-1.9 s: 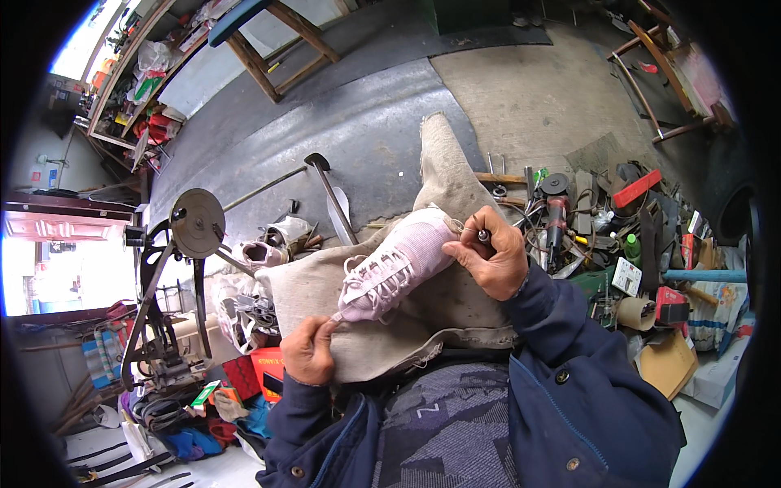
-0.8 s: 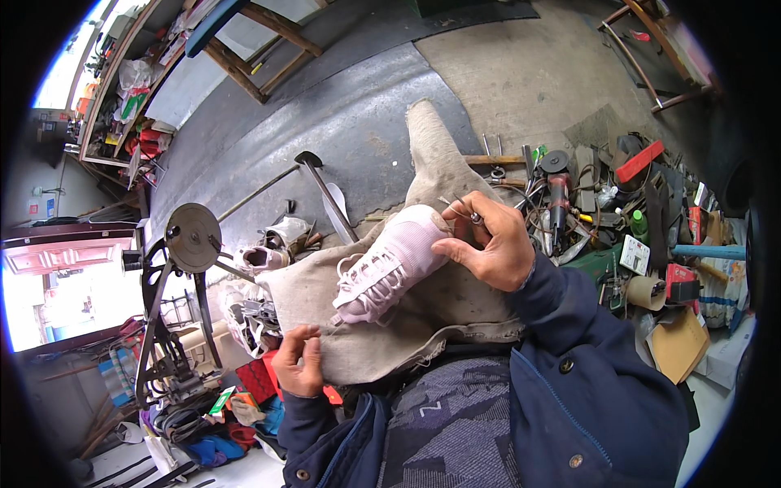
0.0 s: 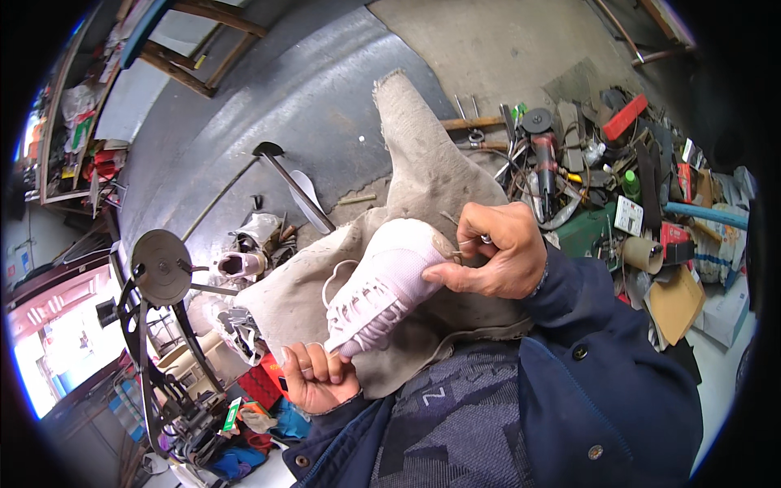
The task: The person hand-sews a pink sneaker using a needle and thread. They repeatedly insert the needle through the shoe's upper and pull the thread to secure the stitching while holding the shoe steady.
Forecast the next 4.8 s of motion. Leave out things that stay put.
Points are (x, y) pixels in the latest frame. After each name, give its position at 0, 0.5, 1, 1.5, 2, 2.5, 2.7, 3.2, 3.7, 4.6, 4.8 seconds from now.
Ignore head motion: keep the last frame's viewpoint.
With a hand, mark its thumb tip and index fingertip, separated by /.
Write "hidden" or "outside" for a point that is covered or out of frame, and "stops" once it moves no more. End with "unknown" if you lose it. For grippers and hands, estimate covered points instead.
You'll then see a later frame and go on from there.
pink sneaker: (384, 287) (375, 282) (377, 285) (386, 282) (411, 246) (414, 249) (414, 248) (414, 243) (410, 238) (416, 237) (418, 236)
sewing awl with hooked needle: (478, 237) (471, 246) (474, 230) (480, 219) (532, 169) (472, 263) (470, 263) (469, 260) (459, 238) stops
white sewing thread: (333, 351) (332, 367) (295, 328) (427, 211) (469, 198) (429, 212) (429, 212) (290, 340) stops
left hand: (279, 347)/(302, 374) (283, 341)/(301, 369) (270, 363)/(293, 368) (318, 347)/(287, 333) (434, 257)/(407, 191) (432, 254)/(405, 186) (432, 254)/(406, 188) (429, 252)/(410, 196) (425, 247)/(410, 194) (428, 245)/(416, 191) (429, 244)/(417, 194)
right hand: (434, 278)/(474, 251) (426, 277)/(463, 256) (432, 265)/(462, 243) (455, 230)/(455, 224) (533, 171)/(525, 140) (476, 277)/(456, 240) (473, 276)/(451, 241) (478, 270)/(451, 238) (482, 252)/(447, 229) stops

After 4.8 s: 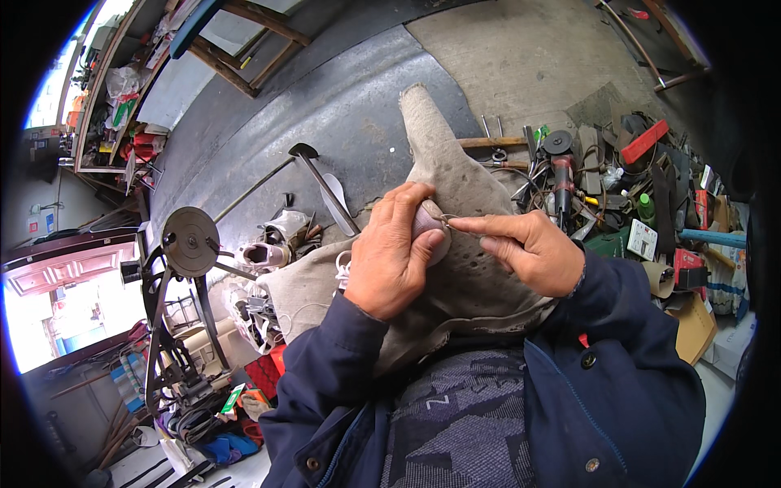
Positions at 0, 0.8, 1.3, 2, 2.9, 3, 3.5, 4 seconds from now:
pink sneaker: (426, 227) (432, 230) (439, 235) (427, 242) (403, 268) (410, 259) (430, 227) (431, 225)
sewing awl with hooked needle: (464, 229) (459, 224) (458, 230) (438, 232) (500, 211) (508, 197) (511, 186) (510, 183)
white sewing thread: (299, 312) (299, 312) (299, 312) (299, 312) (299, 312) (299, 312) (330, 315) (358, 303)
left hand: (435, 235)/(428, 190) (434, 235)/(440, 201) (445, 247)/(446, 204) (424, 250)/(428, 217) (351, 334)/(344, 323) (370, 322)/(360, 306) (321, 322)/(316, 322) (351, 320)/(344, 316)
right hand: (485, 244)/(454, 222) (485, 228)/(456, 227) (490, 231)/(463, 232) (460, 242)/(447, 234) (514, 211)/(501, 214) (515, 198)/(505, 199) (521, 191)/(512, 186) (517, 186)/(509, 178)

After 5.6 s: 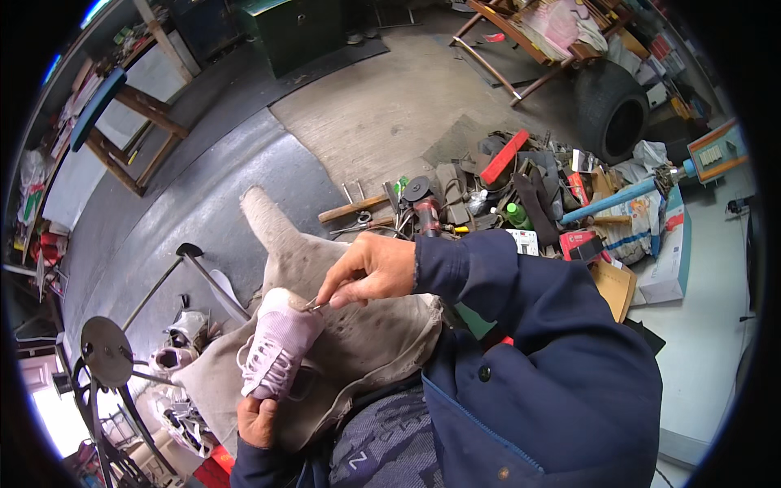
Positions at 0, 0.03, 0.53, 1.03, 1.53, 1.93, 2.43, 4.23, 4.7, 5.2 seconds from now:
pink sneaker: (281, 344) (280, 344) (275, 347) (284, 339) (305, 322) (308, 310) (314, 301) (293, 327) (286, 332) (272, 344)
sewing awl with hooked needle: (312, 305) (312, 305) (313, 306) (317, 306) (351, 285) (364, 278) (367, 271) (359, 256) (426, 224) (297, 266)
white sewing thread: hidden hidden (305, 376) (265, 398) (227, 418) (241, 417) (249, 411) (300, 295) (338, 273) (302, 297)
left hand: (269, 395)/(271, 375) (267, 393)/(271, 371) (248, 397)/(256, 350) (258, 345)/(273, 325) (313, 316)/(322, 282) (344, 296)/(345, 290) (343, 288)/(347, 292) (261, 340)/(281, 321) (261, 343)/(277, 328) (273, 377)/(269, 358)
right hand: (335, 305)/(322, 302) (335, 305)/(322, 304) (332, 310)/(321, 307) (335, 307)/(324, 304) (367, 284)/(352, 282) (373, 278)/(363, 275) (371, 277)/(366, 268) (378, 269)/(370, 245) (462, 179)/(459, 215) (283, 312)/(313, 279)

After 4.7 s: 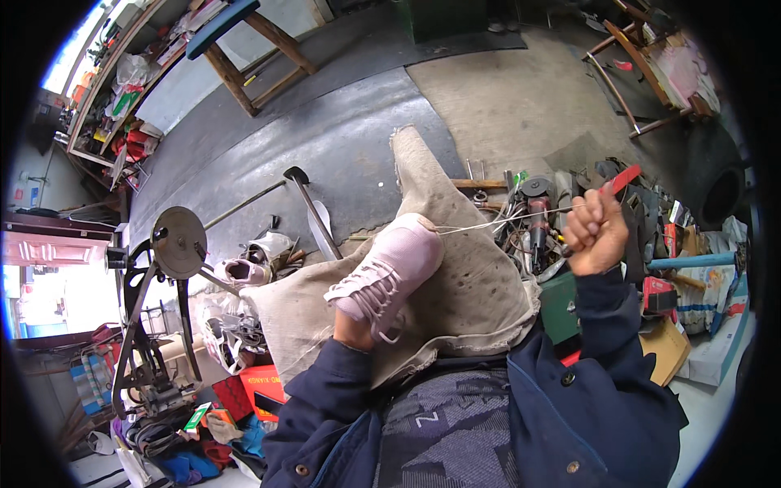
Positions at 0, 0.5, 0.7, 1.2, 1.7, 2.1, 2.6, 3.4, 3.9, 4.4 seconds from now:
pink sneaker: (389, 274) (378, 278) (375, 280) (392, 277) (420, 250) (417, 246) (413, 257) (424, 260) (421, 262) (426, 257)
sewing awl with hooked needle: (566, 210) (440, 209) (439, 205) (453, 220) (472, 257) (456, 247) (482, 233) (463, 239) (463, 231) (488, 264)
white sewing thread: (494, 222) (434, 233) (435, 228) (298, 342) (469, 220) (460, 221) (458, 235) (451, 234) (451, 221) (457, 227)
left hand: (360, 277)/(382, 268) (362, 313)/(365, 293) (314, 328)/(318, 318) (239, 364)/(223, 345) (443, 242)/(422, 206) (434, 237)/(420, 210) (436, 253)/(437, 236) (422, 244)/(441, 228) (422, 239)/(431, 228) (417, 226)/(418, 218)
right hand: (606, 181)/(594, 212) (413, 247)/(451, 226) (412, 244)/(448, 222) (423, 245)/(440, 228) (451, 264)/(461, 277) (462, 246)/(467, 275) (488, 249)/(476, 214) (472, 246)/(458, 242) (472, 237)/(454, 232) (490, 270)/(484, 262)

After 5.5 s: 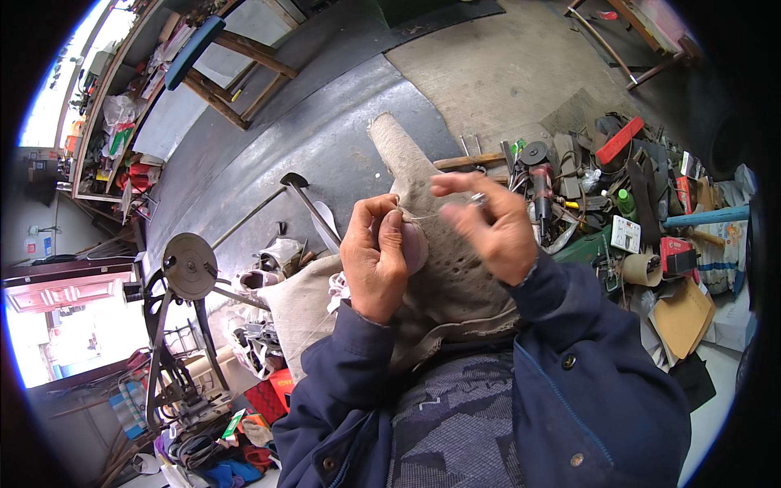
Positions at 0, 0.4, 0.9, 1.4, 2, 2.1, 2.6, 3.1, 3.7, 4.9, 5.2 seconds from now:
pink sneaker: (410, 248) (413, 249) (402, 229) (406, 233) (371, 263) (374, 266) (369, 270) (366, 269) (367, 270) (392, 276) (393, 271)
sewing awl with hooked needle: (478, 200) (505, 221) (467, 193) (466, 244) (456, 221) (455, 219) (447, 220) (441, 219) (439, 221) (504, 164) (445, 244)
white sewing thread: (415, 216) (440, 219) (423, 205) (429, 216) (426, 207) (424, 207) (421, 207) (297, 356) (306, 364) (439, 203) (433, 202)
left hand: (394, 214)/(397, 205) (407, 218)/(405, 203) (410, 217)/(399, 199) (415, 221)/(402, 205) (336, 303)/(315, 279) (343, 323)/(329, 307) (268, 338)/(287, 345) (280, 363)/(301, 371) (296, 372)/(311, 385) (411, 243)/(387, 195) (407, 240)/(388, 200)
right hand: (459, 201)/(447, 190) (482, 222)/(472, 243) (451, 190)/(457, 223) (441, 243)/(444, 264) (422, 238)/(433, 240) (418, 238)/(431, 236) (411, 241)/(426, 231) (400, 242)/(420, 220) (401, 244)/(425, 228) (489, 171)/(486, 149) (457, 255)/(434, 221)

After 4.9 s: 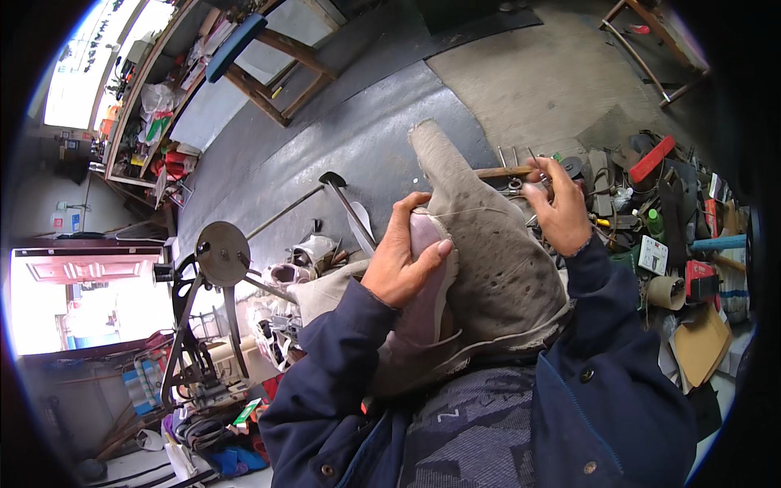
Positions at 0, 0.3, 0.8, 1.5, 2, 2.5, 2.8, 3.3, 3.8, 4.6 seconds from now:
pink sneaker: (427, 278) (428, 273) (428, 269) (440, 268) (441, 265) (429, 286) (443, 272) (444, 265) (437, 272) (447, 308)
sewing awl with hooked needle: (541, 177) (481, 251) (476, 249) (445, 223) (450, 226) (480, 225) (496, 216) (496, 213) (482, 222) (498, 256)
white sewing thread: (476, 211) (471, 210) (466, 207) (466, 207) (466, 207) (466, 207) (468, 206) (473, 205) (478, 203) (355, 315)
left hand: (447, 247)/(427, 200) (444, 244)/(427, 204) (440, 238)/(428, 200) (438, 231)/(429, 199) (434, 237)/(435, 196) (353, 321)/(361, 320) (428, 338)/(427, 332) (429, 333)/(445, 293) (429, 256)/(443, 251) (482, 271)/(483, 272)
right hand: (526, 183)/(524, 161) (491, 263)/(471, 228) (482, 263)/(458, 230) (474, 227)/(453, 224) (475, 224)/(453, 224) (497, 226)/(474, 227) (512, 216)/(490, 218) (512, 215)/(487, 214) (500, 229)/(472, 221) (512, 264)/(486, 258)

